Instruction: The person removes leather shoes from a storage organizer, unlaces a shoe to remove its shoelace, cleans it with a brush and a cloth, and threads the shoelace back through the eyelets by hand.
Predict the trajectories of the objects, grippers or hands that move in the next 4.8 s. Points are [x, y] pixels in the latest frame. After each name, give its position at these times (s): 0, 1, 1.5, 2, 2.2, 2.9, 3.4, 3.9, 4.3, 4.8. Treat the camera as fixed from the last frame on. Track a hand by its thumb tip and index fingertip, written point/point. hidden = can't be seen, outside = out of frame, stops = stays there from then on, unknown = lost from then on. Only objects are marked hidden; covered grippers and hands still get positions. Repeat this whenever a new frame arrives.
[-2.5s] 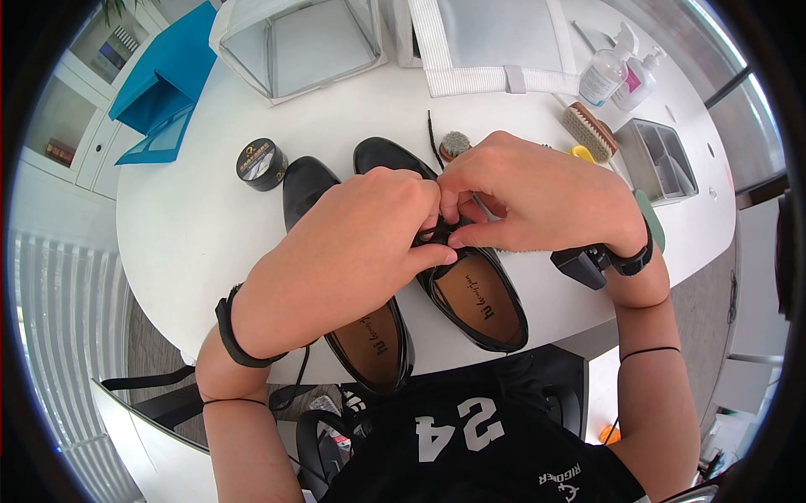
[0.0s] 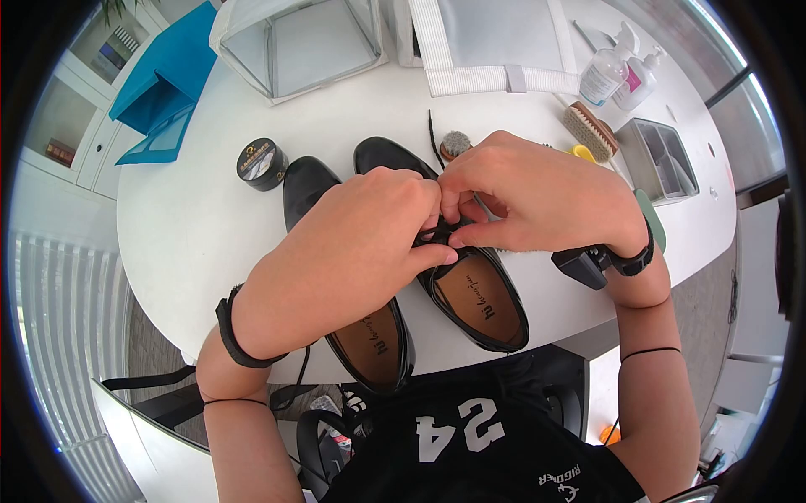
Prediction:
black shoelace: [438, 231] [439, 232] [439, 233] [435, 228] [428, 228] [450, 229] [421, 225] [420, 216] [445, 229] [434, 223]
left hand: [442, 259]/[421, 228] [441, 260]/[420, 229] [438, 257]/[413, 229] [400, 236]/[382, 225] [384, 237]/[368, 226] [435, 238]/[424, 223] [376, 220]/[367, 206] [397, 225]/[393, 202] [424, 231]/[421, 218] [407, 215]/[406, 204]

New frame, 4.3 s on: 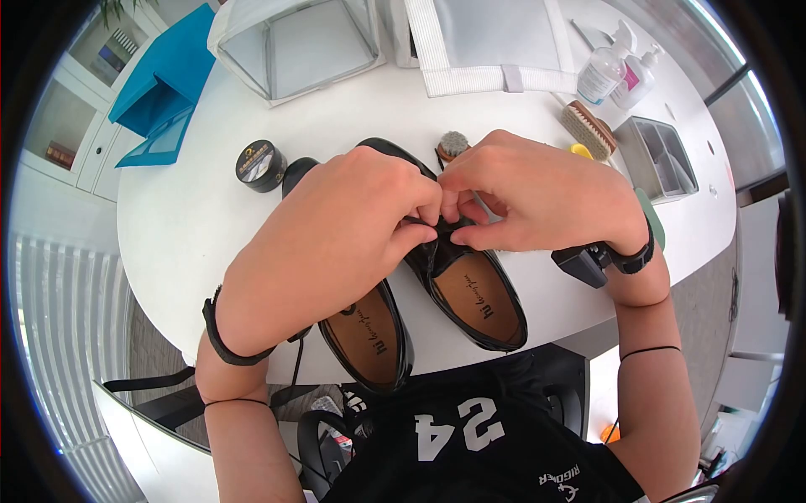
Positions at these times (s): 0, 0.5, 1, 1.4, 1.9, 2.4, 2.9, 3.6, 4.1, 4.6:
black shoelace: [442, 229] [431, 223] [419, 209] [422, 223] [431, 224] [432, 225] [423, 221] [410, 211] [418, 224] [439, 226]
left hand: [421, 231]/[418, 218] [405, 215]/[403, 204] [385, 175]/[364, 172] [400, 208]/[393, 186] [409, 237]/[411, 213] [408, 226]/[404, 214] [386, 212]/[383, 197] [352, 188]/[341, 169] [386, 229]/[387, 197] [417, 230]/[413, 215]

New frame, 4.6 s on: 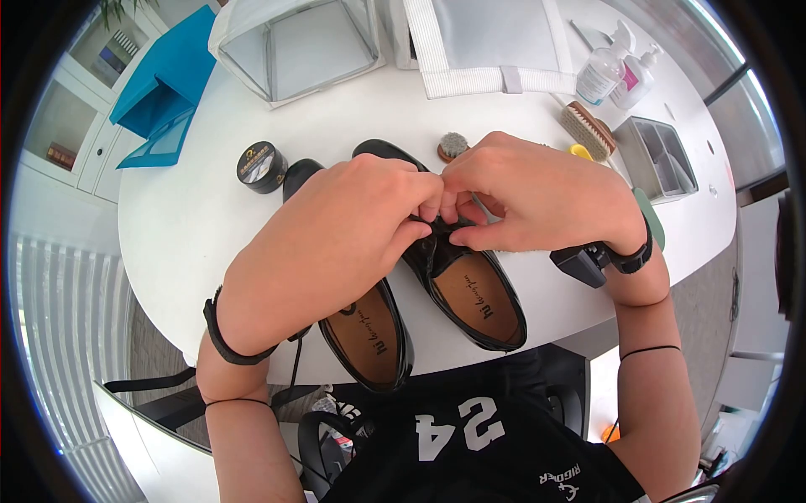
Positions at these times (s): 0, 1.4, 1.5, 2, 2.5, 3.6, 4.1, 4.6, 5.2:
left hand: [417, 230]/[413, 215] [401, 231]/[396, 218] [390, 228]/[385, 214] [407, 239]/[398, 224] [408, 234]/[404, 227] [415, 230]/[408, 221] unknown

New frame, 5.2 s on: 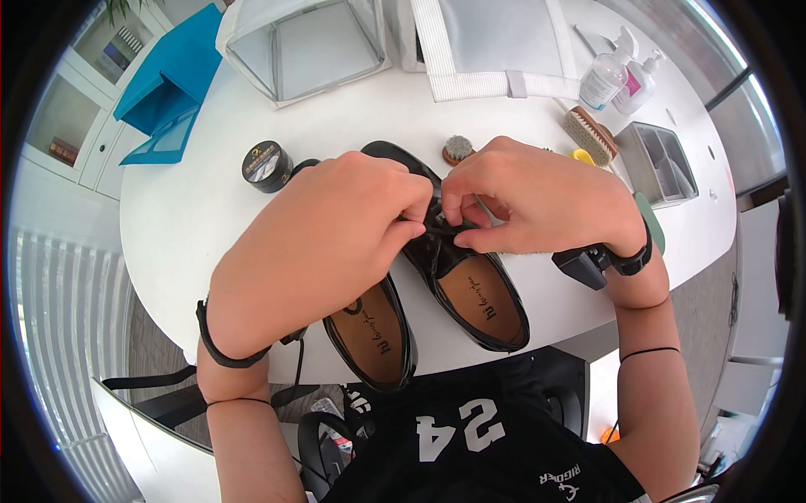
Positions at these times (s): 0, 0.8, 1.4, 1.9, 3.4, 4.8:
black shoelace: [440, 230] [420, 221] [431, 224] [445, 229] [441, 227] [416, 202]
left hand: [407, 230]/[397, 219] [397, 234]/[383, 216] [419, 241]/[406, 225] [421, 235]/[414, 226] [406, 227]/[396, 220] [407, 209]/[385, 204]

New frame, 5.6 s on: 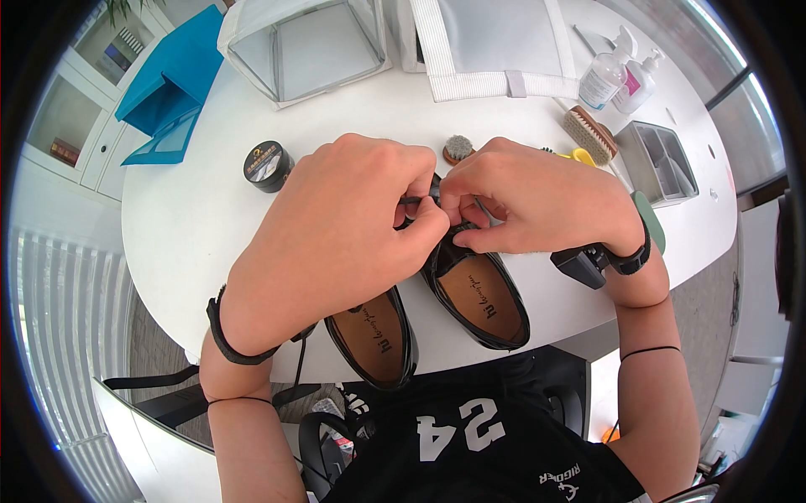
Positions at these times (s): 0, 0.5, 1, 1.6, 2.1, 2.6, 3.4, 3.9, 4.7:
black shoelace: [416, 201] hidden hidden [397, 193] [386, 195] [411, 204] [409, 175] [405, 182] [409, 183]

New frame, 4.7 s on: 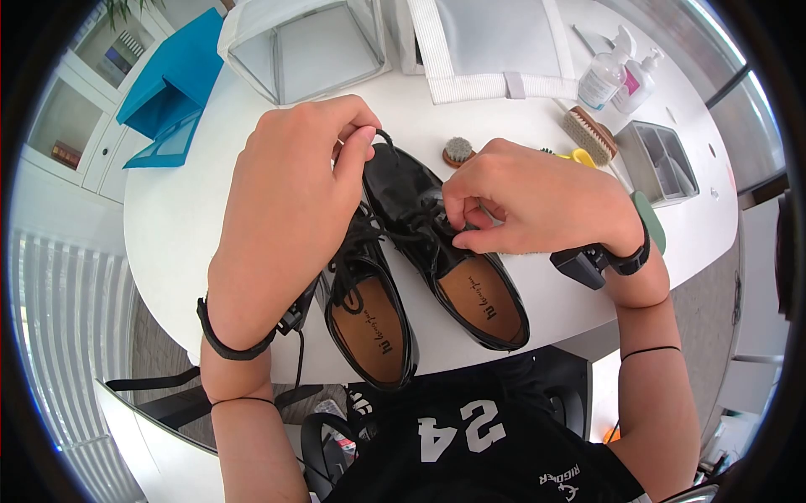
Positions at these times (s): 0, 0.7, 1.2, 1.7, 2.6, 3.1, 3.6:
black shoelace: [409, 186] [411, 210] [412, 215] stops
left hand: [357, 133]/[359, 129] [366, 149]/[361, 147] [378, 172]/[364, 159] [380, 174]/[366, 162] [379, 174]/[368, 161] [382, 178]/[370, 162] [387, 181]/[372, 166]

